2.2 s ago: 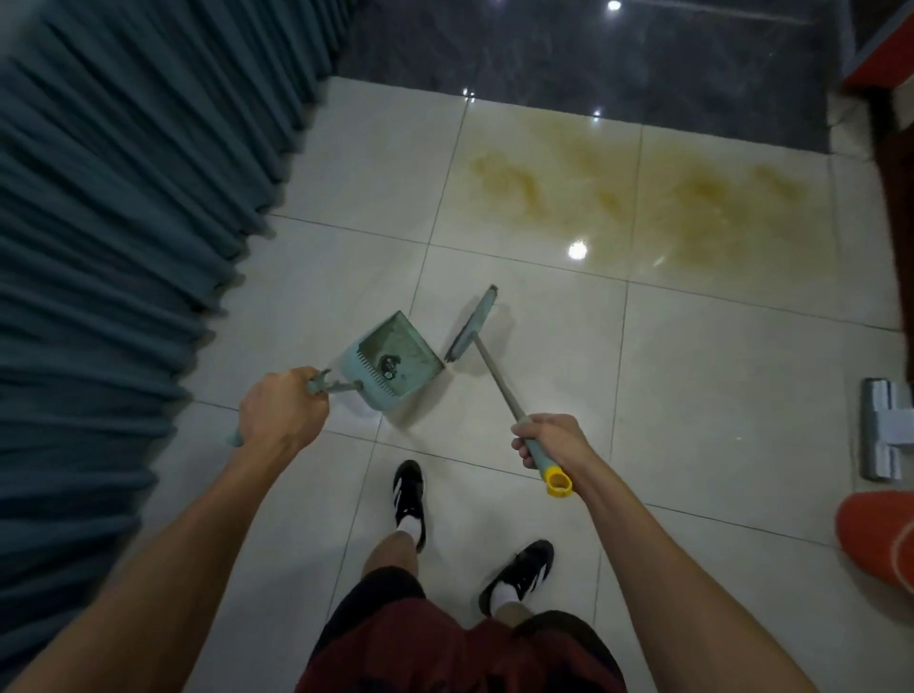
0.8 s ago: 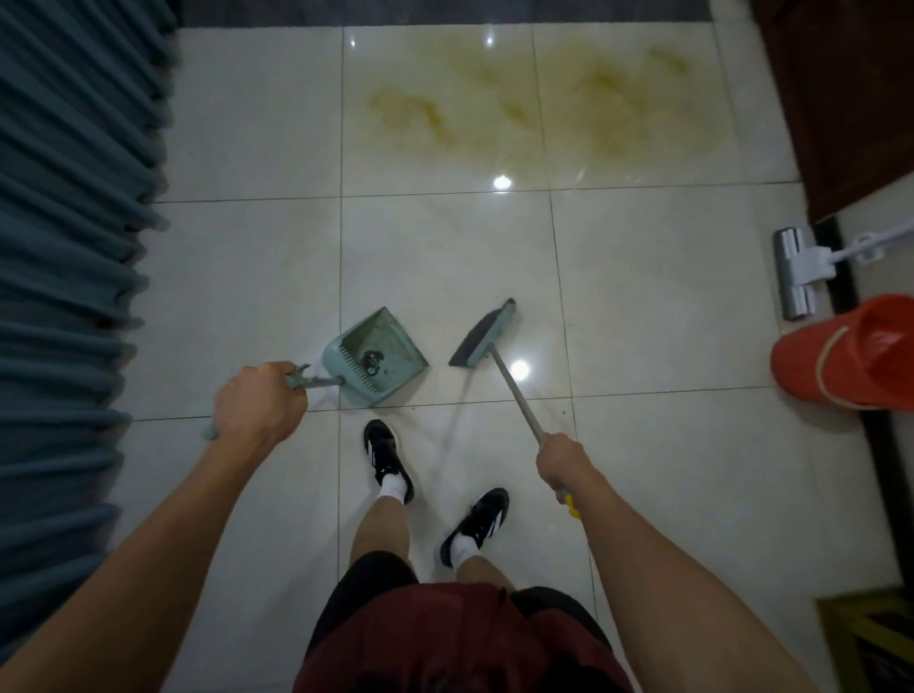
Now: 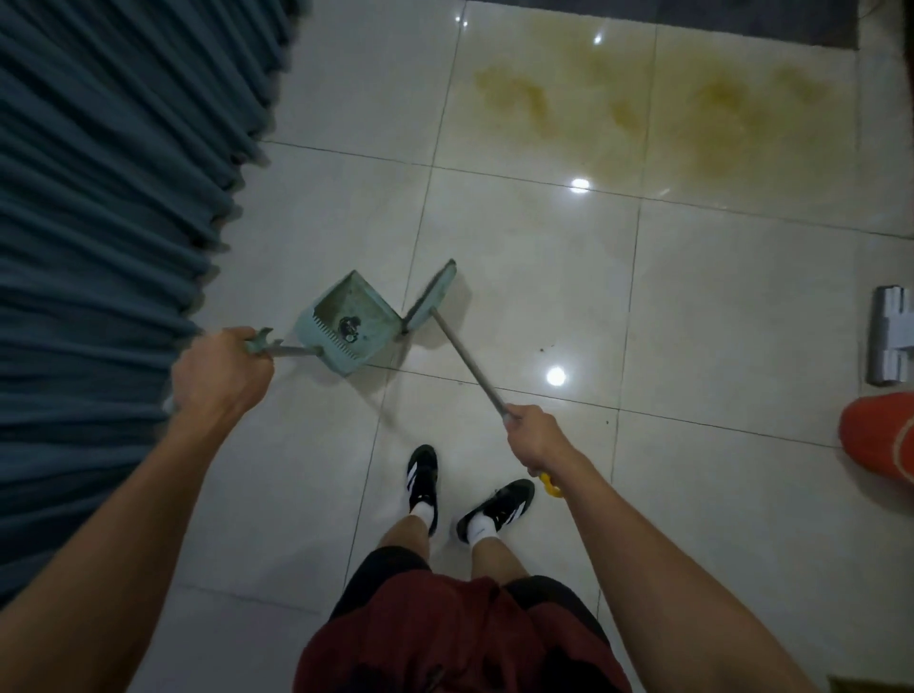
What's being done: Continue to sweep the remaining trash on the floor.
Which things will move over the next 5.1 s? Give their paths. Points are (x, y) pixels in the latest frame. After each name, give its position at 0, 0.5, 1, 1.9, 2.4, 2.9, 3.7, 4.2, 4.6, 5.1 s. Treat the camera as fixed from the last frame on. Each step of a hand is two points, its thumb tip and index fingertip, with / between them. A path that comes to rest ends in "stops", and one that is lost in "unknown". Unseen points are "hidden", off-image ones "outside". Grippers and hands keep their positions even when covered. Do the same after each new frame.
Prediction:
green long-handled dustpan: (344, 327) (360, 357) (496, 366) (513, 303) (535, 296) (550, 301) (530, 282) (531, 280) (531, 280) (515, 283)
green broom with yellow handle tip: (468, 363) (493, 400) (619, 408) (595, 393) (649, 401) (625, 429) (596, 361) (568, 361) (582, 352) (540, 362)
left hand: (261, 347)/(260, 356) (289, 362)/(289, 364) (428, 345)/(429, 344) (466, 270)/(474, 267) (505, 263)/(508, 260) (516, 254)/(517, 256) (497, 235)/(501, 233) (504, 247)/(509, 246) (502, 244)/(501, 243) (486, 246)/(488, 240)
right hand: (514, 413)/(503, 406) (552, 464)/(544, 447) (661, 488)/(655, 478) (590, 454)/(585, 448) (583, 472)/(590, 464) (586, 465)/(578, 458) (570, 410)/(576, 402) (553, 407)/(557, 403) (564, 409)/(573, 399) (527, 416)/(539, 413)

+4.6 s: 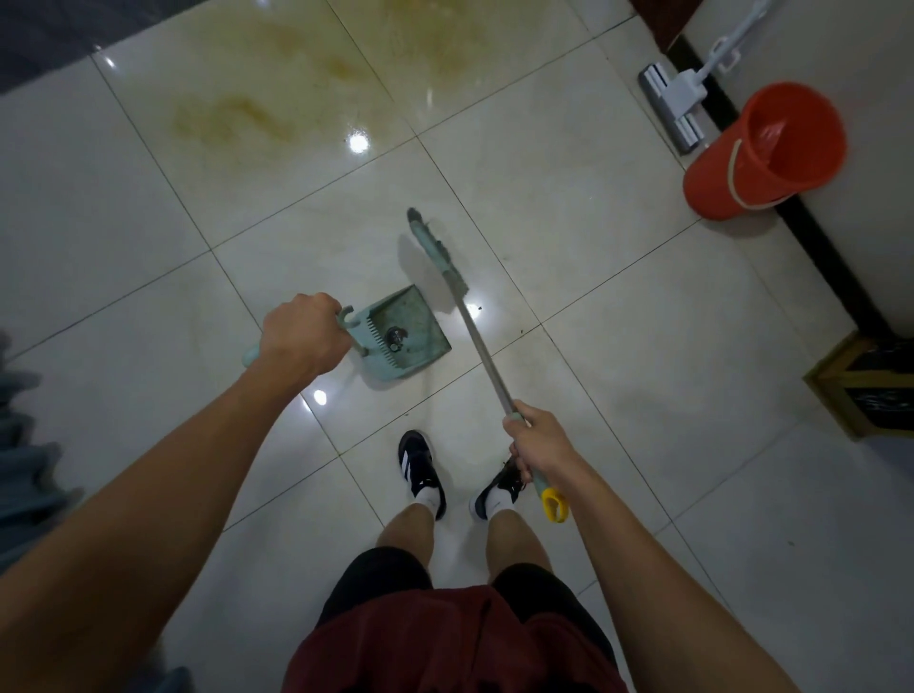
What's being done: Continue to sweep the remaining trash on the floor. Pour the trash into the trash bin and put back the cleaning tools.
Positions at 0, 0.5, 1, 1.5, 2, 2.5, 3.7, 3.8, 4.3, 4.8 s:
green long-handled dustpan: (391, 337) (379, 350) (390, 339) (616, 252) outside outside outside outside hidden hidden
green broom with yellow handle tip: (486, 357) (459, 390) (505, 348) (728, 335) outside outside outside outside outside outside
left hand: (337, 331)/(334, 328) (324, 343)/(321, 332) (332, 328)/(334, 324) (546, 218)/(548, 220) outside outside outside outside unknown
right hand: (512, 422)/(511, 400) (488, 450)/(493, 430) (528, 422)/(533, 400) (717, 389)/(718, 389) outside outside outside outside outside outside

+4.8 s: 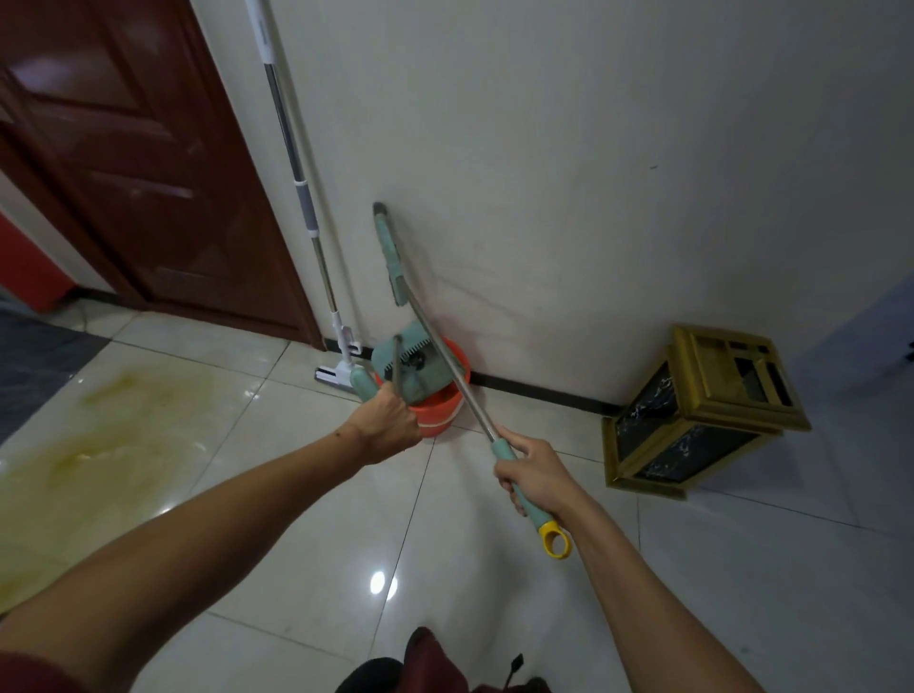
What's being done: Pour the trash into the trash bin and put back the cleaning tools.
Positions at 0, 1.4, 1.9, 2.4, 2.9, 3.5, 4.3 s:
green long-handled dustpan: hidden (469, 508) (565, 469) (570, 381) (590, 351) (607, 349) (608, 339)
green broom with yellow handle tip: (457, 376) (572, 476) (626, 460) (616, 382) (627, 358) (637, 341) (611, 359)
right hand: (500, 478)/(492, 427) (619, 513)/(610, 512) (657, 493)/(653, 496) (634, 387)/(632, 395) (647, 356)/(641, 365) (645, 338)/(648, 349) (661, 369)/(656, 376)

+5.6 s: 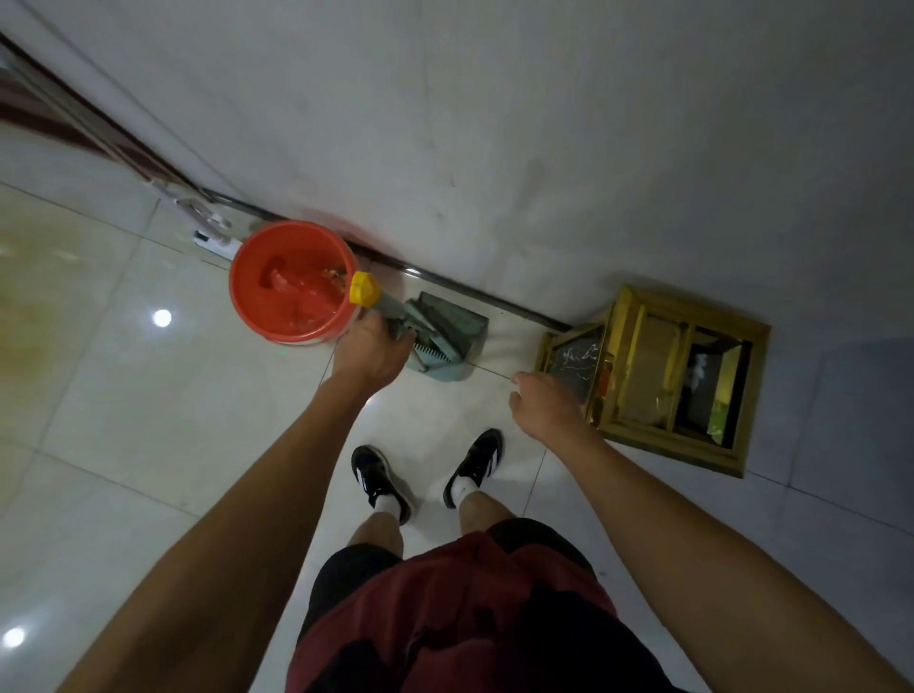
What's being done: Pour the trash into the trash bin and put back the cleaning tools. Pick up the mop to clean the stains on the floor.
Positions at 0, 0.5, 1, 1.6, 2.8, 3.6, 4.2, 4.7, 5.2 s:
white sponge mop with metal pole: (107, 143) (107, 143) (107, 143) (107, 143) (74, 59) outside outside outside (22, 389)
left hand: (412, 329)/(400, 328) (250, 402)/(256, 387) outside outside outside outside outside outside outside
right hand: (517, 389)/(518, 381) (374, 435)/(381, 425) (85, 423)/(103, 407) outside/(4, 239) outside outside outside outside outside

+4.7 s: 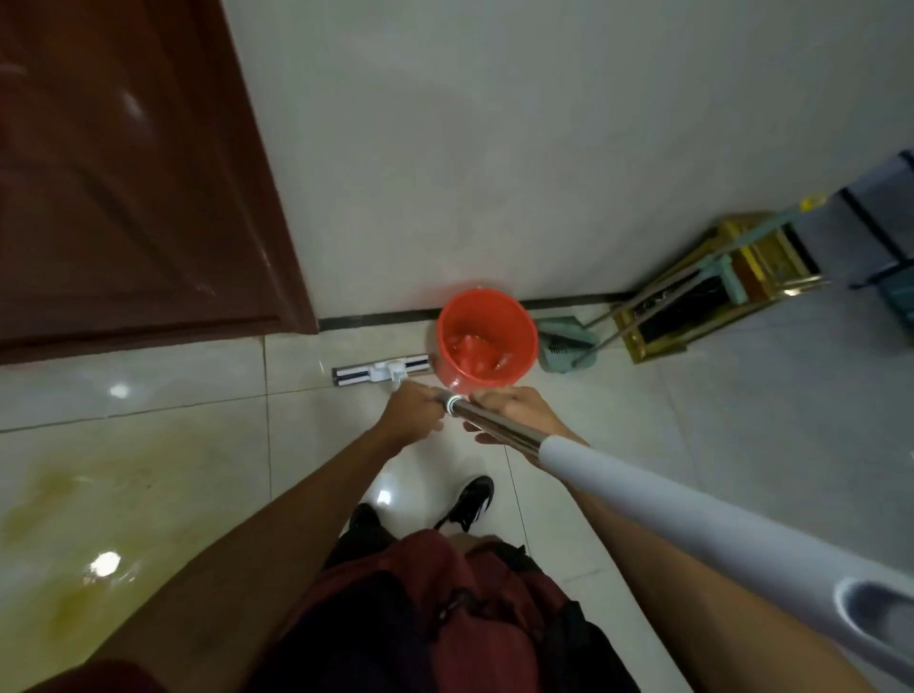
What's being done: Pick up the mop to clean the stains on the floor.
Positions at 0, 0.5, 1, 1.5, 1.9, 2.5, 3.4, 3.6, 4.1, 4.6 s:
white sponge mop with metal pole: (448, 403) (462, 486) (469, 507) (485, 496) (495, 493) (352, 580) outside outside outside outside
left hand: (438, 411)/(451, 408) (455, 485)/(450, 496) (474, 489)/(465, 502) (489, 477)/(479, 485) (491, 475)/(487, 481) (341, 566)/(337, 572) outside outside outside outside
right hand: (478, 402)/(468, 409) (471, 539)/(475, 517) (484, 553)/(485, 557) (507, 528)/(509, 525) (540, 521)/(535, 517) (398, 598)/(404, 603) outside outside outside outside

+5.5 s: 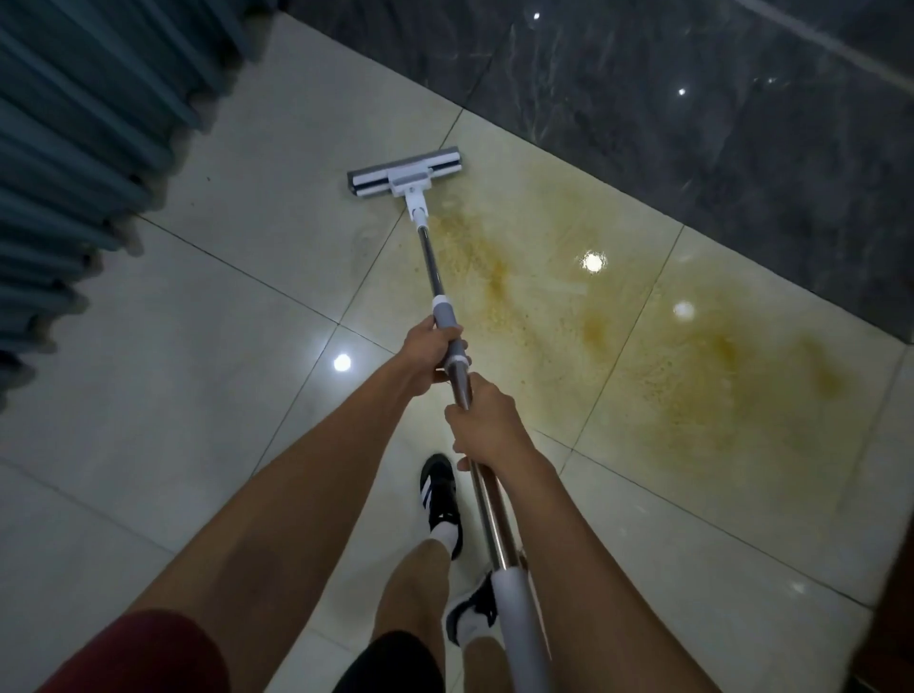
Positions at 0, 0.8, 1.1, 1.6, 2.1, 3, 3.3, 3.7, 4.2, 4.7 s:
white sponge mop with metal pole: (453, 343) (481, 413) (446, 317) (381, 172) (366, 342) (364, 600) (332, 502) (278, 325) (277, 384) outside
left hand: (461, 332)/(458, 329) (480, 399)/(482, 401) (450, 308)/(450, 312) (397, 178)/(394, 181) (381, 332)/(385, 333) (383, 561)/(382, 558) (350, 475)/(353, 472) (299, 310)/(301, 317) (298, 366)/(300, 368) (338, 661)/(341, 650)
right hand: (460, 411)/(459, 384) (494, 511)/(502, 460) (451, 385)/(465, 345) (379, 223)/(398, 195) (367, 416)/(374, 382) outside/(371, 683) (315, 617)/(334, 565) (258, 391)/(282, 360) (252, 465)/(273, 429) outside

